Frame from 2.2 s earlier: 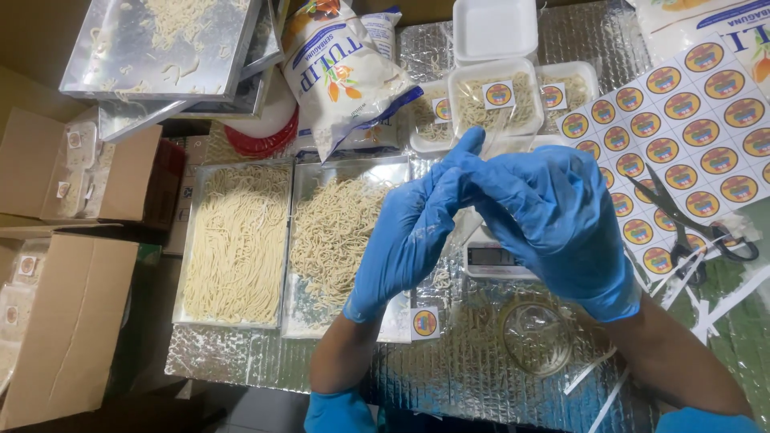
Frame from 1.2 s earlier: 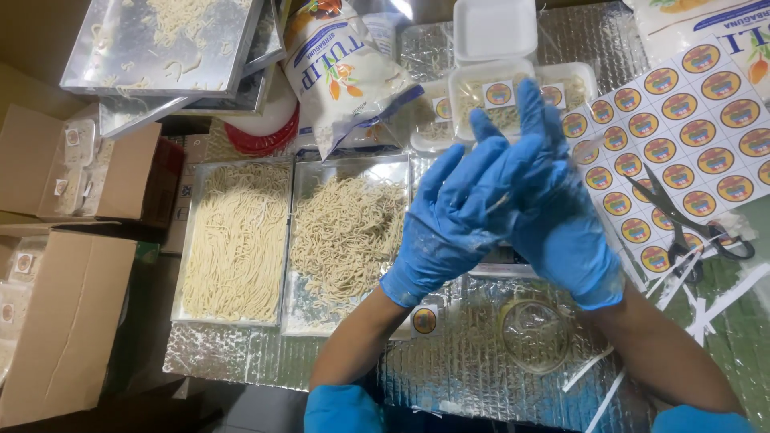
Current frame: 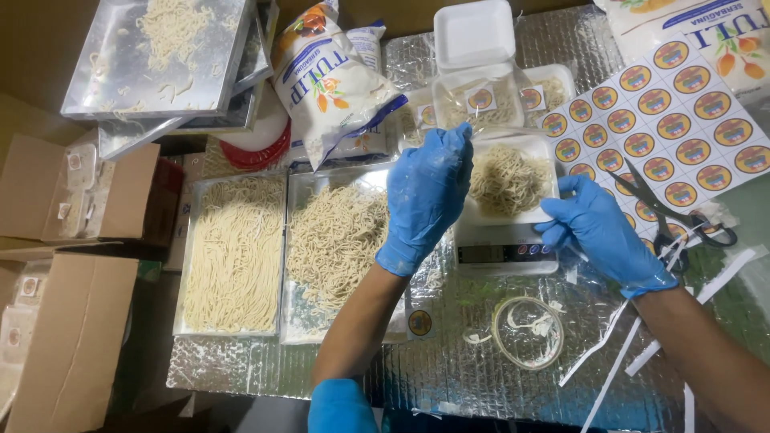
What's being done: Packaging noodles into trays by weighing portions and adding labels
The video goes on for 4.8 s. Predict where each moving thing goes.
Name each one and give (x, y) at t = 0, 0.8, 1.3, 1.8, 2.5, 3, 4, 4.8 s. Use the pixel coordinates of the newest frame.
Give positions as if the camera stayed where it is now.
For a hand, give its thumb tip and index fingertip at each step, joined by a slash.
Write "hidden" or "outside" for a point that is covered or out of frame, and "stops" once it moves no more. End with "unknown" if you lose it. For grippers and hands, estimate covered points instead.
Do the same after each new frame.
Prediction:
white foam tray of noodles: (508, 180) (558, 183) (528, 196) (528, 188) (510, 178) (507, 160) (495, 165) (479, 150)
clear plastic bag: (476, 111) (475, 163) (508, 183) (513, 189) (508, 181) (508, 171) (504, 183) (497, 175)
left hand: (462, 146)/(465, 132) (501, 166)/(484, 173) (510, 181)/(514, 170) (507, 191)/(517, 176) (513, 189)/(520, 162) (535, 203)/(523, 198) (560, 239)/(554, 216) (574, 255)/(559, 258)
right hand: (544, 200)/(548, 192) (584, 218)/(594, 207) (567, 221)/(570, 211) (570, 204)/(568, 199) (529, 216)/(522, 235) (523, 205)/(521, 224) (535, 204)/(519, 189) (503, 206)/(523, 221)

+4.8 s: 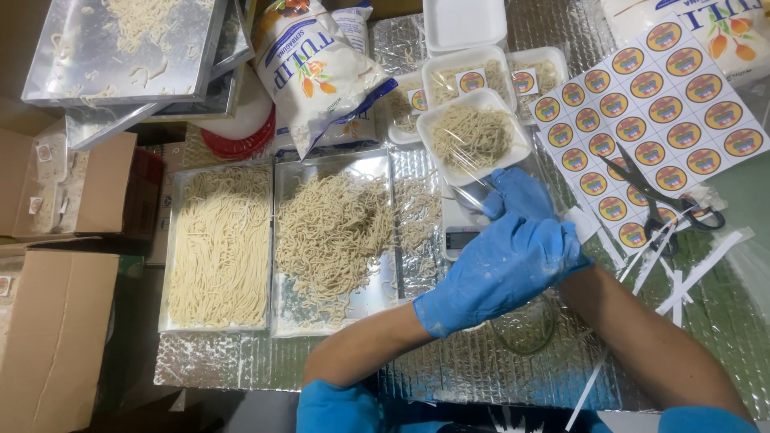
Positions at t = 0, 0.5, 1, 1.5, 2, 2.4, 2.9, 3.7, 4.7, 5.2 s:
white foam tray of noodles: (473, 136) (473, 133) (473, 137) (473, 137) (480, 141) (484, 132) (491, 158) stops
clear plastic bag: (491, 162) (488, 163) (492, 181) (488, 174) (484, 171) (487, 166) (487, 169) (495, 163) (488, 168) (491, 177)
left hand: (569, 242)/(554, 246) (534, 270)/(542, 238) (473, 267)/(487, 242) (448, 209)/(449, 202) (444, 180)/(432, 198) (423, 192)/(440, 178) (451, 214)/(459, 205) (463, 212)/(469, 194) (471, 222)/(478, 206) (454, 237)/(464, 228)
right hand: (496, 193)/(516, 208) (491, 184)/(489, 192) (576, 274)/(588, 251) (565, 201)/(557, 184) (523, 181)/(521, 173) (530, 168)/(530, 162) (563, 204)/(556, 190) (475, 215)/(472, 190) (476, 208)/(482, 199) unknown

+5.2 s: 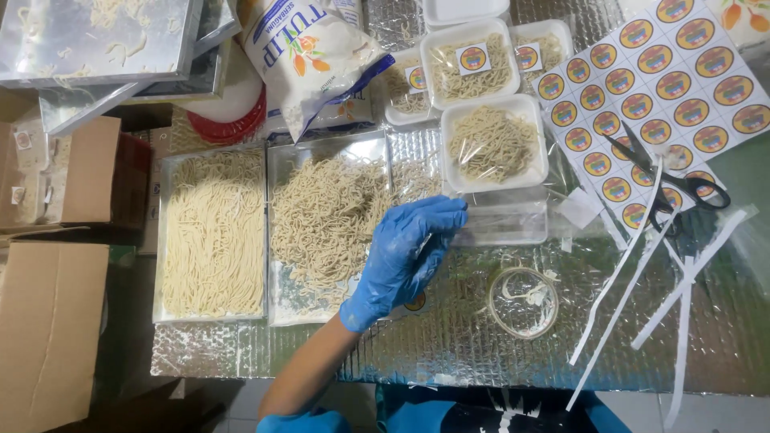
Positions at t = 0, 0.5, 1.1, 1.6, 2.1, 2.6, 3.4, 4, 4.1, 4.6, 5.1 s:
white foam tray of noodles: (493, 143) (493, 143) (493, 143) (514, 150) (506, 146) (514, 141) (521, 148) (513, 121) (514, 122) (514, 115) (521, 110)
clear plastic bag: (494, 162) (497, 161) (495, 166) (498, 166) (495, 163) (499, 160) (498, 150) (495, 134) (495, 134) (495, 128) (498, 122)
left hand: (456, 226)/(467, 216) (433, 191)/(434, 204) (448, 203)/(454, 218) (457, 193)/(452, 211) (467, 197)/(476, 208) (452, 187)/(463, 191) (440, 136)/(456, 155) (448, 162)/(448, 143) (444, 158)/(449, 150) (434, 151)/(444, 149) (431, 151)/(437, 145)

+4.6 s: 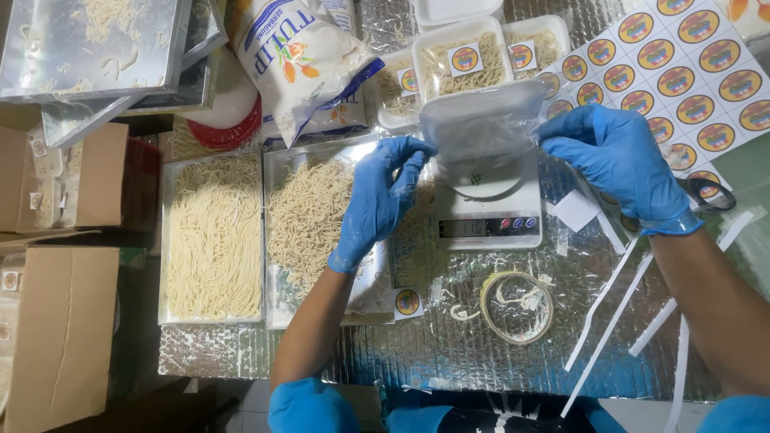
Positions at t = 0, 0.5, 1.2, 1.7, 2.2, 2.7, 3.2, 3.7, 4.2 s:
white foam tray of noodles: (484, 123) (488, 118) (481, 116) (477, 116) (469, 115) (485, 132) (477, 160) (484, 144) (476, 157)
clear plastic bag: (484, 129) (488, 123) (481, 117) (477, 117) (469, 116) (485, 133) (477, 160) (484, 146) (476, 157)
left hand: (421, 154)/(432, 152) (418, 154)/(424, 148) (422, 145)/(419, 144) (414, 141)/(429, 127) (456, 154)/(424, 133) (401, 165)/(415, 128) (430, 167)/(419, 185) (430, 158)/(431, 148) (417, 125)/(427, 131)
right hand: (547, 143)/(543, 131) (546, 136)/(542, 120) (551, 126)/(588, 98) (553, 130)/(538, 117) (490, 139)/(530, 110) (530, 114)/(565, 97) (525, 167)/(531, 160) (532, 158)/(539, 150) (530, 115)/(536, 136)

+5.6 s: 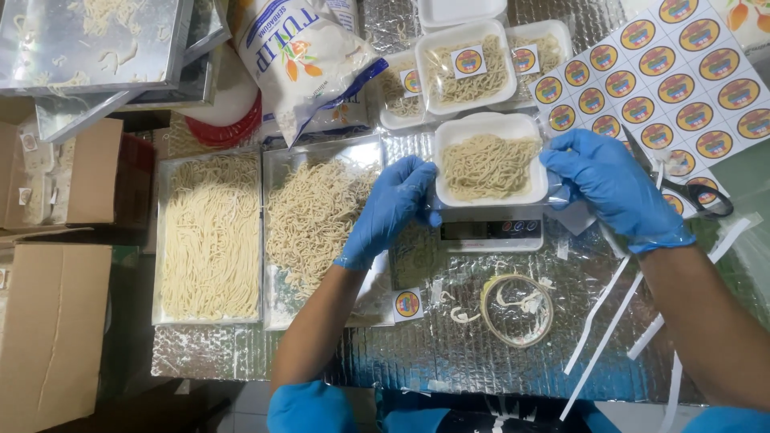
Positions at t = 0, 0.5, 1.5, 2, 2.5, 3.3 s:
sheet of round logo labels: (654, 103) (654, 103) (654, 103) (632, 96) (597, 85) (417, 66)
black-handled scissors: (661, 183) (661, 183) (661, 183) (661, 183) (671, 181) (680, 179)
left hand: (434, 163)/(425, 185) (433, 163)/(429, 198) (428, 167)/(427, 184) (436, 170)/(431, 181) (483, 180)/(470, 122) (384, 133)/(379, 137)
right hand: (544, 157)/(544, 156) (546, 149)/(526, 135) (728, 145)/(766, 119) unknown

